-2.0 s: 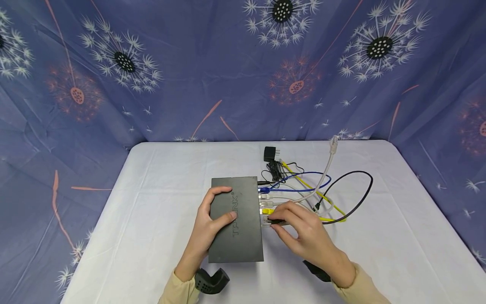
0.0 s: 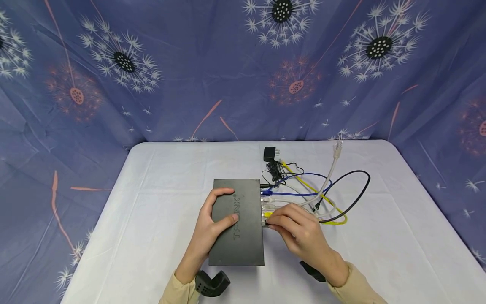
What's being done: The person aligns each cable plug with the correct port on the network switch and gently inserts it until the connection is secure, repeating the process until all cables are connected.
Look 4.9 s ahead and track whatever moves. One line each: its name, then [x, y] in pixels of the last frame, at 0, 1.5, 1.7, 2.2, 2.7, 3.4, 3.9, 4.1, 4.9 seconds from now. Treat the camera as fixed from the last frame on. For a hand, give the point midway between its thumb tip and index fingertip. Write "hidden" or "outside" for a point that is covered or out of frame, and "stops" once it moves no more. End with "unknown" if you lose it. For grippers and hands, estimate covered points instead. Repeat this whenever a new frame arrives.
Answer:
black network cable: [359, 199] [359, 202] [358, 201] [356, 201] [356, 202] [355, 198] [328, 230] stops
white network cable: hidden hidden hidden hidden hidden [313, 212] [303, 203] [303, 203] [306, 214]
right hand: [273, 224] [273, 221] [275, 220] [275, 220] [275, 220] [277, 220] [283, 222] [284, 223] [317, 213]

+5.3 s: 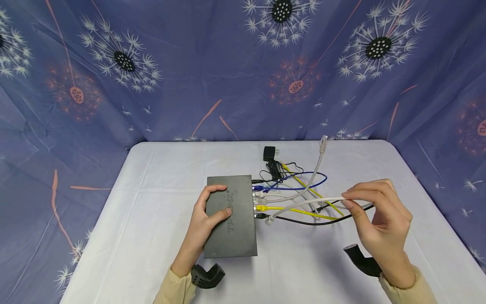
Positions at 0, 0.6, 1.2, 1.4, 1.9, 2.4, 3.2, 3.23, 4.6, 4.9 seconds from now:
white network cable: [334, 199] [351, 188] [354, 184] [375, 200] [375, 200] [375, 200] [359, 195] [360, 195] [349, 217] [349, 218]
right hand: [350, 198] [367, 187] [368, 184] [366, 184] [321, 198] [290, 207] [291, 211] [292, 211] [284, 217] [282, 216]

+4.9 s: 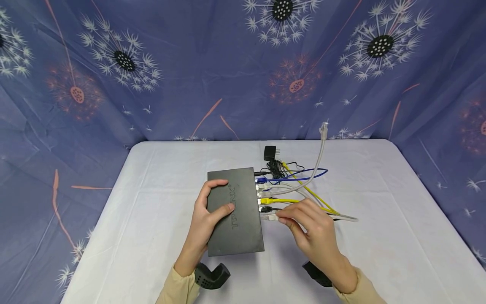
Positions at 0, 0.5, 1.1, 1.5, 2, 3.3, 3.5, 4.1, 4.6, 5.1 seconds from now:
dark gray network switch: [235, 211] [235, 211] [236, 213] [236, 213] [237, 214] [236, 218] [237, 221] [237, 236] [236, 243] [236, 244]
white network cable: [349, 219] [349, 219] [347, 222] [346, 224] [346, 225] [293, 253] stops
left hand: [234, 193] [235, 193] [236, 194] [236, 194] [238, 196] [238, 200] [238, 204] [239, 219] [239, 227] [240, 229]
right hand: [282, 216] [281, 216] [279, 218] [278, 218] [277, 221] [290, 207] [293, 202] [300, 199] [300, 198] [295, 200]

